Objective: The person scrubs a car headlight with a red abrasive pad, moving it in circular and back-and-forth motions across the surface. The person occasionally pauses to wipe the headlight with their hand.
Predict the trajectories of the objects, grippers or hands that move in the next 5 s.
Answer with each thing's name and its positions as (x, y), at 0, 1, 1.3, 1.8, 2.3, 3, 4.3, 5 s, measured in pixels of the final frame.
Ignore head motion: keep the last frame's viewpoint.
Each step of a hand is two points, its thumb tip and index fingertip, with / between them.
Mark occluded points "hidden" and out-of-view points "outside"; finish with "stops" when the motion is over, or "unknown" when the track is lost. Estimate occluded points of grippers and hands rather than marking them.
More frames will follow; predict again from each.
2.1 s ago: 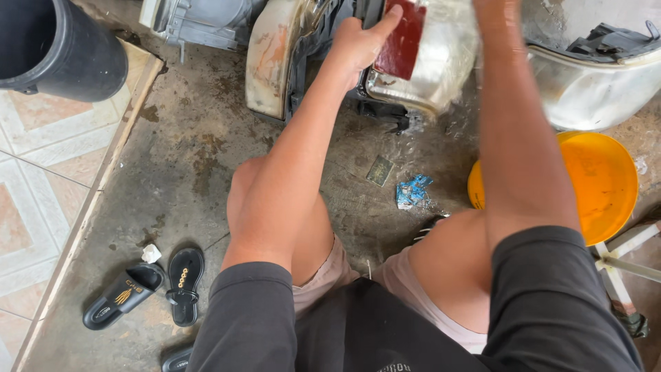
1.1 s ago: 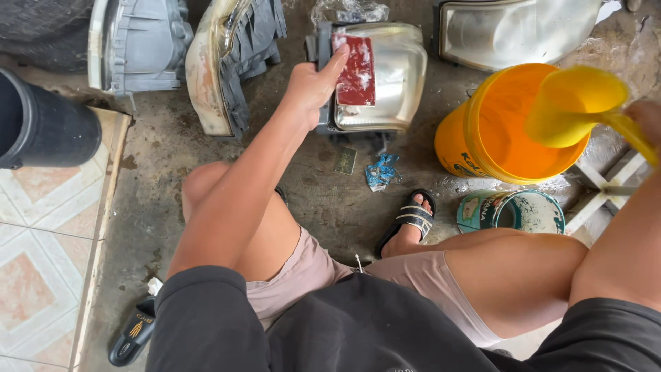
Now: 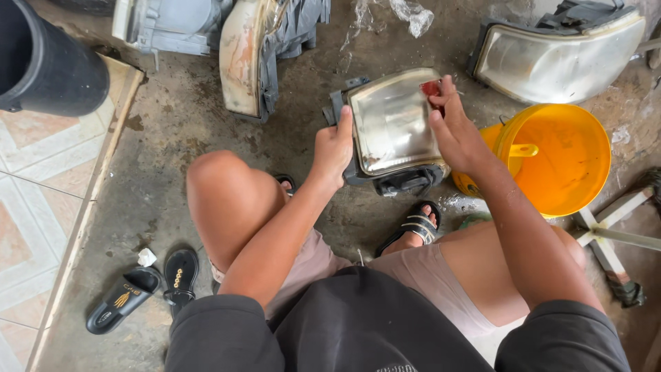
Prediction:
clear-lens car headlight: (395, 126) (352, 94) (347, 100) (354, 94) (346, 103) (345, 102) (341, 91) (341, 90)
red abrasive pad: (431, 90) (381, 57) (355, 72) (332, 123) (376, 64) (374, 59) (342, 118) (358, 116)
left hand: (344, 107)/(348, 143) (310, 122)/(330, 135) (297, 131)/(319, 143) (302, 128)/(326, 140) (300, 130)/(321, 142) (297, 133)/(310, 149) (288, 119)/(317, 127) (305, 121)/(313, 144)
right hand: (425, 118)/(425, 91) (363, 112)/(366, 55) (339, 131)/(338, 78) (324, 180)/(315, 110) (356, 99)/(361, 77) (354, 110)/(359, 70) (344, 197)/(333, 126) (330, 165)/(356, 111)

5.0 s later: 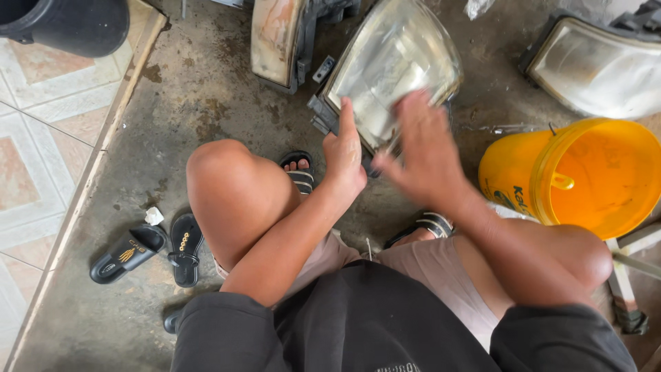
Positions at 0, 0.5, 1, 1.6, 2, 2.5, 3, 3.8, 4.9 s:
clear-lens car headlight: (393, 74) (395, 85) (396, 82) (396, 80) (394, 86) (394, 83) (400, 78) (402, 74) (421, 91)
red abrasive pad: (409, 107) (402, 136) (436, 113) (442, 110) hidden hidden hidden (403, 121) (406, 86)
left hand: (348, 104)/(348, 128) (357, 116)/(353, 132) (360, 114)/(349, 133) (352, 120)/(345, 137) (354, 123)/(349, 139) (360, 120)/(354, 137) (359, 111)/(354, 134) (345, 100)/(358, 111) (361, 112)/(374, 123)
right hand: (371, 158)/(405, 100) (359, 165)/(407, 115) (380, 131)/(433, 103) (386, 120)/(439, 97) (400, 111)/(450, 95) (418, 92)/(458, 97) (388, 124)/(441, 94) (358, 185)/(397, 122) (378, 164)/(392, 90)

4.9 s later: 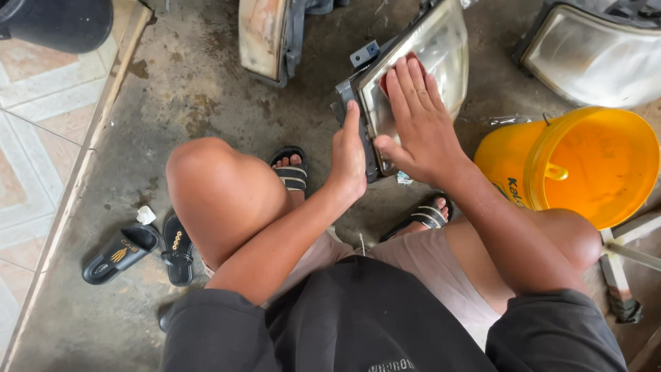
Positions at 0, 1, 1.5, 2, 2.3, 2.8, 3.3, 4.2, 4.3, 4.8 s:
clear-lens car headlight: (413, 83) (420, 89) (429, 97) (430, 90) (432, 89) (430, 94) (424, 92) (403, 72) (400, 64) (396, 67)
red abrasive pad: (398, 76) (384, 89) (393, 94) (404, 79) (405, 81) (440, 63) (416, 62) (424, 70) (377, 114) (422, 48)
left hand: (352, 104)/(366, 116) (354, 112)/(376, 143) (368, 101)/(383, 130) (370, 112)/(365, 153) (374, 114)/(365, 153) (372, 119)/(386, 147) (362, 106)/(381, 137) (333, 89)/(364, 100) (334, 91)/(365, 102) (331, 98)/(363, 91)
right hand: (370, 157)/(384, 81) (357, 153)/(375, 79) (354, 147)/(377, 83) (367, 141)/(399, 75) (372, 137)/(404, 78) (389, 113)/(422, 68) (375, 123)/(407, 62) (375, 130)/(399, 76) (352, 169)/(372, 109) (376, 98)/(399, 47)

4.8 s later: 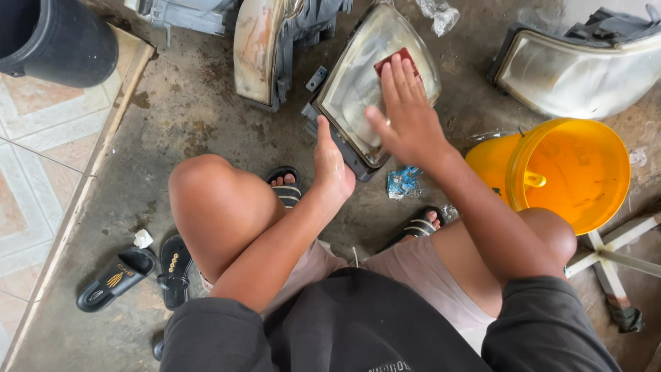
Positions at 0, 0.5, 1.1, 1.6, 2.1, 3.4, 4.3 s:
clear-lens car headlight: (376, 88) (372, 86) (378, 89) (386, 86) (379, 87) (384, 93) (365, 123)
red abrasive pad: (397, 70) (354, 80) (399, 80) (376, 126) (373, 135) (377, 135) (341, 172)
left hand: (318, 117)/(348, 110) (319, 115)/(341, 125) (324, 114)/(344, 126) (332, 108)/(350, 122) (324, 106)/(349, 117) (328, 120)/(337, 124) (305, 173)/(329, 189)
right hand: (356, 114)/(376, 70) (344, 129)/(347, 80) (362, 135)/(386, 87) (342, 166)/(374, 109) (333, 171)/(361, 117) (543, 81)/(539, 71) (331, 186)/(330, 155)

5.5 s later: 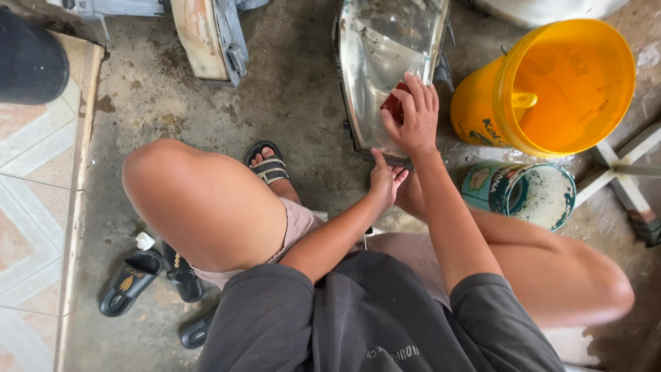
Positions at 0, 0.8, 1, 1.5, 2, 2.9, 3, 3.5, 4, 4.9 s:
clear-lens car headlight: (393, 67) (393, 54) (394, 48) (383, 68) (386, 61) (423, 62) (422, 57) (417, 60) (408, 50) (416, 53)
red abrasive pad: (399, 103) (416, 100) (413, 91) (419, 105) (399, 61) (437, 42) (414, 70) (405, 73) (396, 77) (395, 83)
left hand: (372, 144)/(386, 157) (374, 62)/(335, 58) (379, 46)/(337, 46) (384, 69)/(324, 68) (382, 34)/(329, 25) (405, 26)/(390, 7) (394, 37)/(381, 17) (380, 51)/(366, 30) (419, 94)/(408, 57) (424, 94)/(419, 60)
right hand: (383, 111)/(393, 92) (394, 109)/(415, 84) (398, 100)/(414, 77) (401, 110)/(418, 82) (383, 71)/(401, 37) (417, 50)/(429, 31) (399, 77)/(419, 39) (372, 71)/(412, 36) (442, 66)/(460, 59) (436, 71)/(446, 65)

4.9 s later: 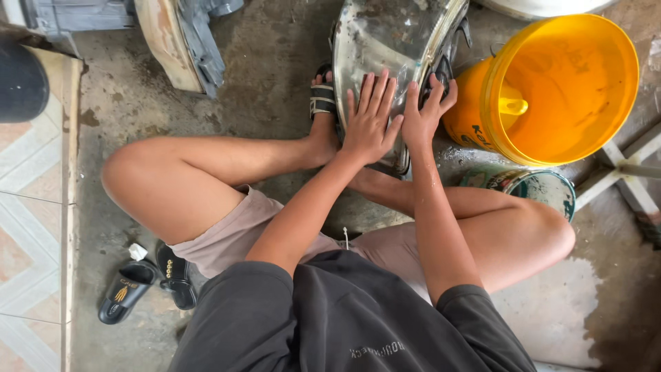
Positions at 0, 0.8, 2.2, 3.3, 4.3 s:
red abrasive pad: (374, 93) hidden hidden (359, 61) (361, 56)
left hand: (403, 107)/(396, 71) (401, 98)/(390, 62) (407, 107)/(399, 70) (396, 81)/(376, 44) (389, 66)/(371, 35)
right hand: (415, 82)/(428, 73) (411, 81)/(424, 75) (431, 81)/(433, 71) (428, 82)/(426, 73) (398, 80)/(426, 75)

